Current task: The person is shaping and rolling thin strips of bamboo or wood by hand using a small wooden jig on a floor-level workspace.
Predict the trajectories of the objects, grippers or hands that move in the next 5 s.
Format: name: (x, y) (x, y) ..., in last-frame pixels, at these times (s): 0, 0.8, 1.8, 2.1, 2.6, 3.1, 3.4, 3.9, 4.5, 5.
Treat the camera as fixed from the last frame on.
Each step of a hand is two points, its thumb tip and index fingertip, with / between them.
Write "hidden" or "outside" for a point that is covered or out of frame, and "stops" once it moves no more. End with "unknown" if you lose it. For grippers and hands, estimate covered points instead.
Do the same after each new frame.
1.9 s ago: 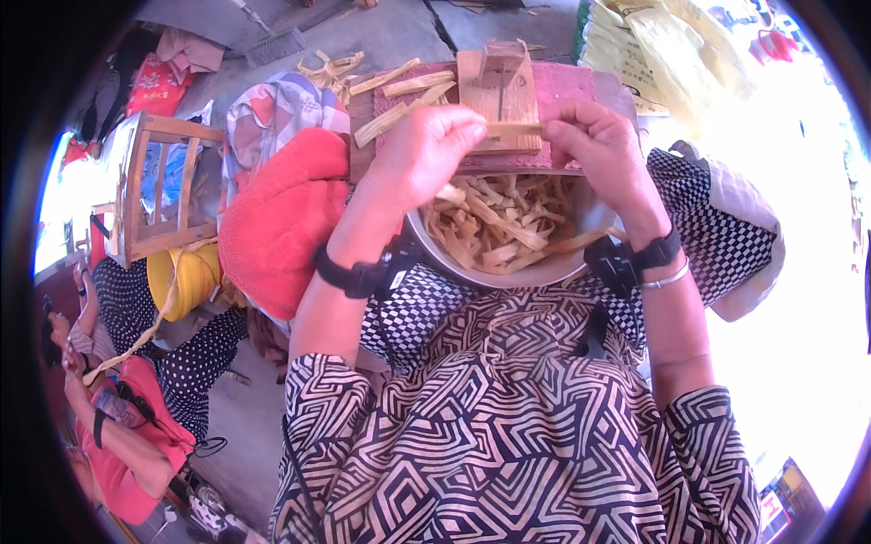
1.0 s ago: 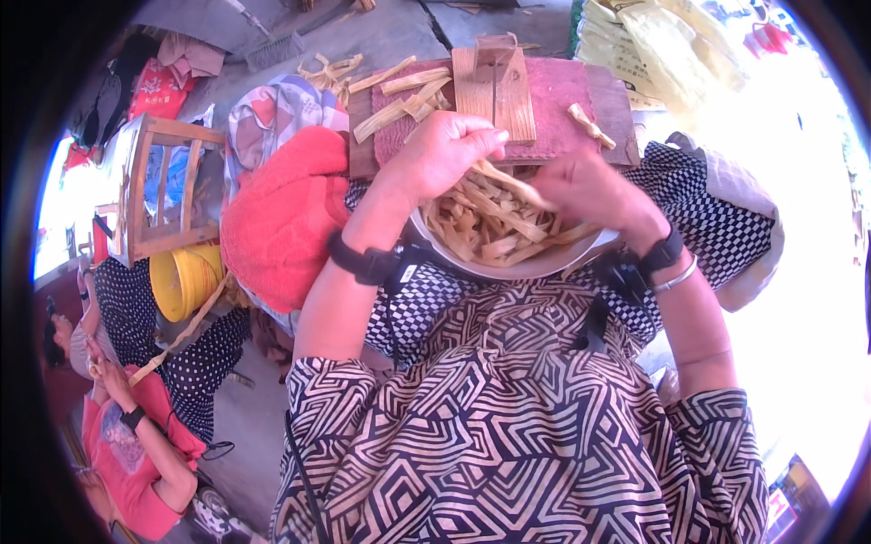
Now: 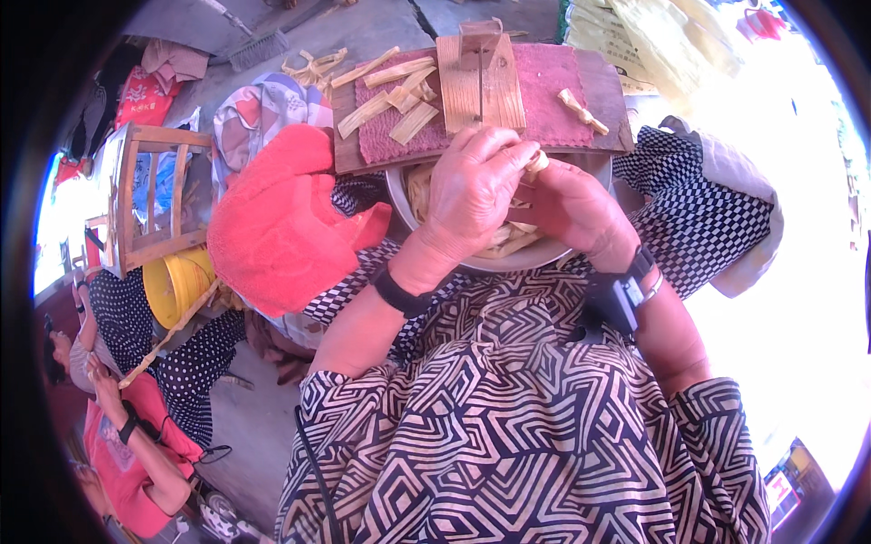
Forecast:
long pale yellow flexible strip: (536, 163) (524, 157) (515, 119) (499, 119) (451, 100) (506, 197) (545, 123) (535, 159) (526, 178) (528, 169)
left hand: (513, 167)/(528, 147) (489, 180)/(488, 181) (478, 130)/(477, 135) (466, 122)/(468, 128) (431, 96)/(428, 99) (505, 137)/(499, 159) (548, 155)/(564, 153) (510, 163)/(524, 141) (508, 205)/(521, 217) (488, 179)/(481, 175)
right hand: (536, 151)/(511, 159) (560, 135)/(557, 126) (521, 141)/(518, 88) (534, 116)/(526, 109) (523, 106)/(518, 98) (499, 178)/(495, 192) (546, 124)/(530, 102) (525, 154)/(505, 168) (541, 152)/(539, 137) (559, 182)/(558, 178)

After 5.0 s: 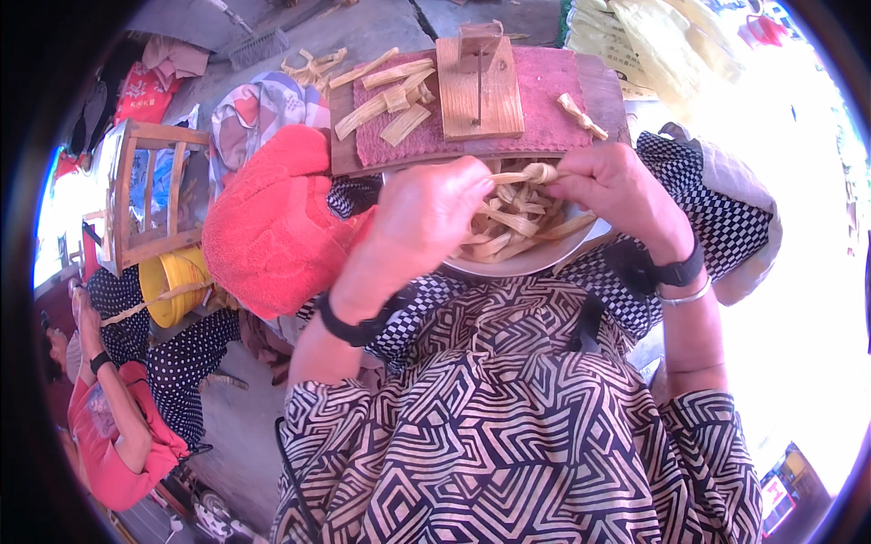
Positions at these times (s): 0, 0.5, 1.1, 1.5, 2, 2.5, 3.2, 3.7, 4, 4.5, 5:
long pale yellow flexible strip: (524, 175) (494, 105) (460, 106) (493, 137) (519, 133) (524, 171) (548, 156) (516, 170) (515, 150) (521, 148) (494, 100)
left hand: (483, 185)/(477, 181) (441, 98)/(445, 111) (429, 97)/(423, 104) (472, 135)/(463, 138) (495, 127)/(520, 135) (514, 191)/(523, 190) (537, 158)/(534, 169) (475, 172)/(478, 175) (477, 168)/(477, 164) (490, 161)/(494, 157) (458, 103)/(458, 112)
right hand: (555, 189)/(555, 185) (561, 110)/(544, 109) (511, 109)/(511, 99) (518, 117)/(514, 112) (526, 123)/(507, 133) (535, 169)/(543, 174) (555, 168)/(554, 154) (563, 165)/(558, 166) (580, 141)/(567, 128) (544, 160)/(542, 134) (547, 114)/(551, 119)

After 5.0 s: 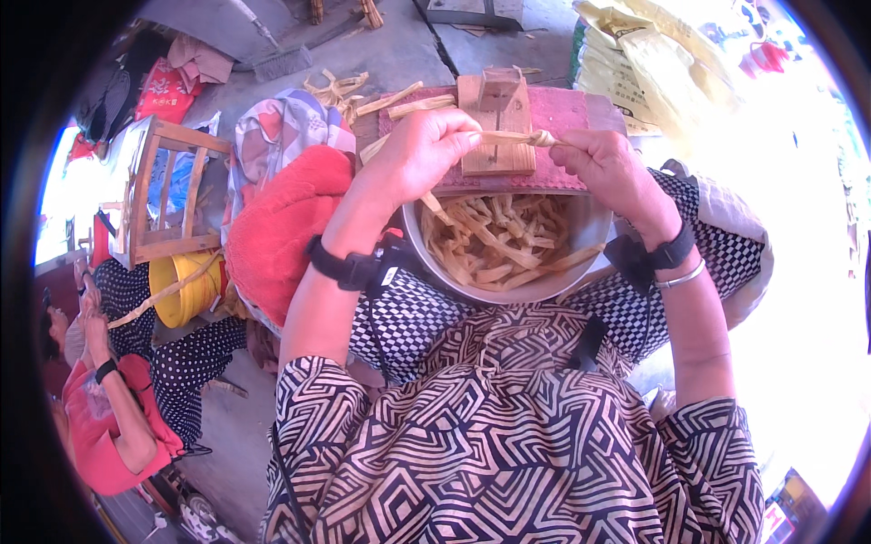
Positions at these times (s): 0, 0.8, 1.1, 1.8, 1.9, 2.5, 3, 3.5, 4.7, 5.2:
long pale yellow flexible strip: (509, 137) (522, 174) (549, 216) (604, 247) (584, 253) (556, 189) (551, 221) (753, 299) (547, 213) (548, 204)
left hand: (476, 139)/(476, 147) (516, 179)/(519, 183) (531, 213)/(539, 218) (585, 242)/(598, 224) (582, 223)/(580, 210) (542, 211)/(552, 210) (528, 239)/(541, 246) (559, 473)/(608, 327) (528, 215)/(542, 198) (522, 216)/(528, 225)
right hand: (556, 152)/(559, 157) (532, 184)/(530, 159) (563, 186)/(566, 186) (607, 196)/(592, 225) (582, 232)/(588, 246) (553, 182)/(554, 177) (552, 197)/(539, 195) (777, 201)/(720, 186) (542, 204)/(524, 220) (559, 192)/(560, 181)

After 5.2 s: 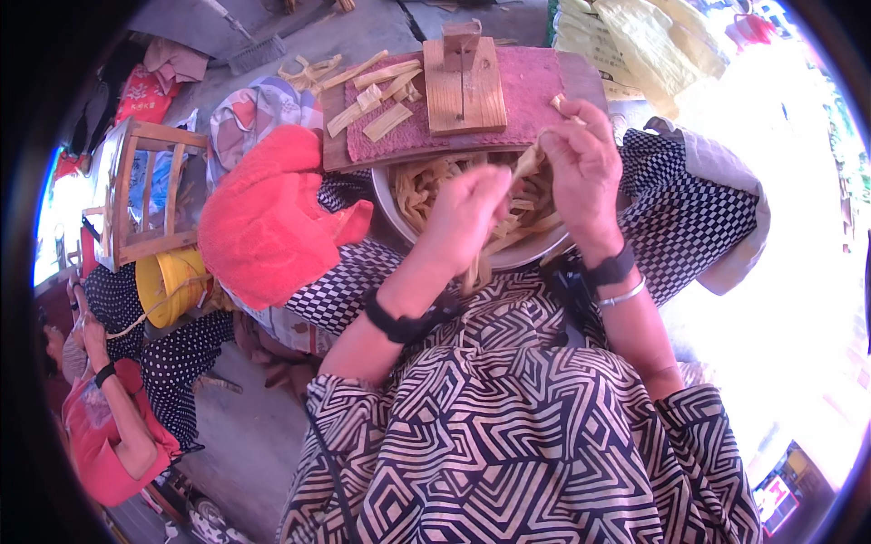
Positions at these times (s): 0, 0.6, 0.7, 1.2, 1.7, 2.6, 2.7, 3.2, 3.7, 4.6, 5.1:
long pale yellow flexible strip: (525, 163) (507, 172) (511, 175) (480, 171) (496, 194) (466, 99) (462, 100) (458, 123) (500, 177) (521, 165) (532, 158)
left hand: (498, 177)/(506, 187) (485, 175)/(484, 171) (486, 180)/(480, 181) (455, 170)/(455, 192) (473, 190)/(463, 213) (442, 97)/(444, 99) (442, 98)/(443, 101) (438, 125)/(444, 122) (482, 119)/(485, 135) (518, 178)/(527, 150) (515, 174)/(518, 190)
right hand: (536, 150)/(537, 138) (517, 188)/(507, 152) (527, 189)/(514, 163) (579, 151)/(574, 149) (548, 195)/(563, 199) (499, 96)/(500, 94) (496, 99)/(499, 98) (508, 113)/(504, 124) (504, 170)/(489, 170) (522, 159)/(500, 157) (541, 149)/(542, 140)

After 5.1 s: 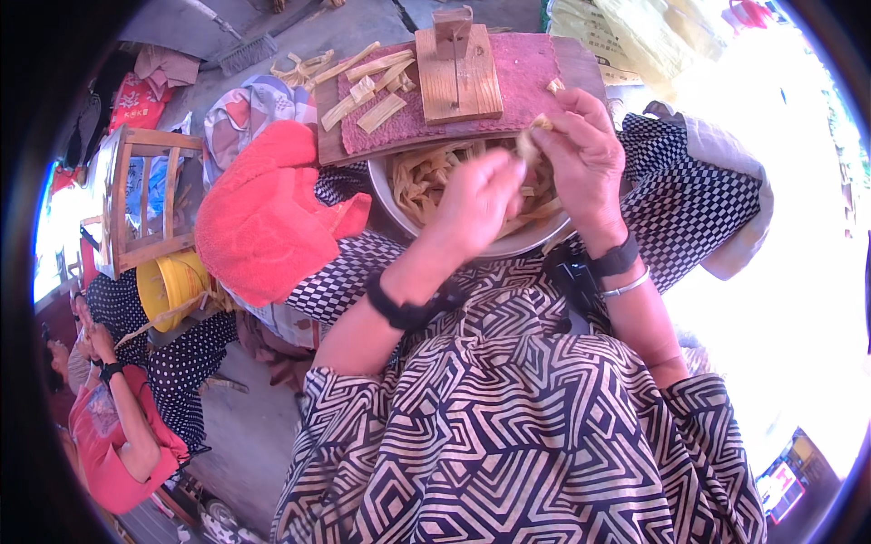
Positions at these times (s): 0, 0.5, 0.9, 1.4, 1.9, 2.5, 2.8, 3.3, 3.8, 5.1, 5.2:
long pale yellow flexible strip: (528, 144) (505, 160) (499, 166) (459, 82) (485, 118) (508, 103) (509, 122) (523, 138) (511, 163) (489, 143) (488, 142)
left hand: (511, 161)/(515, 178) (482, 168)/(474, 163) (473, 172)/(472, 191) (431, 83)/(431, 87) (468, 114)/(469, 118) (508, 124)/(522, 116) (505, 142)/(514, 137) (523, 152)/(528, 134) (495, 181)/(508, 200) (483, 142)/(501, 167) (487, 129)/(510, 149)
right hand: (536, 135)/(537, 126) (516, 171)/(501, 127) (534, 176)/(532, 186) (497, 81)/(493, 77) (489, 101)/(482, 95) (504, 97)/(507, 96) (513, 115)/(521, 114) (520, 138)/(503, 140) (539, 133)/(540, 129) (543, 173)/(534, 139) (512, 227)/(493, 208)

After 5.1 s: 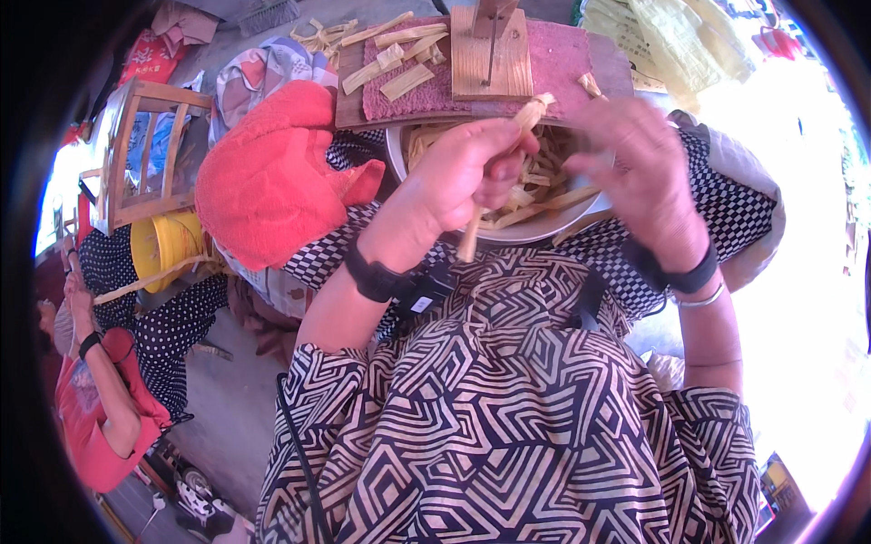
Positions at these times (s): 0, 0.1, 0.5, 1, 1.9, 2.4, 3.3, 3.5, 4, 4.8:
long pale yellow flexible strip: (521, 125) (520, 123) (551, 161) (546, 139) (537, 159) (533, 161) (548, 151) (550, 139) (503, 64) (516, 79)
left hand: (515, 123)/(530, 151) (521, 110)/(541, 134) (543, 173)/(549, 172) (527, 157)/(527, 148) (521, 153)/(520, 137) (531, 167)/(517, 167) (531, 151)/(525, 118) (539, 144)/(532, 134) (474, 56)/(480, 55) (508, 86)/(511, 85)
right hand: (575, 161)/(571, 126) (537, 212)/(522, 189) (554, 170)/(553, 158) (547, 147)/(549, 146) (564, 147)/(527, 144) (542, 167)/(527, 144) (571, 161)/(565, 150) (570, 151)/(567, 145) (547, 74)/(547, 69) (533, 86)/(527, 74)

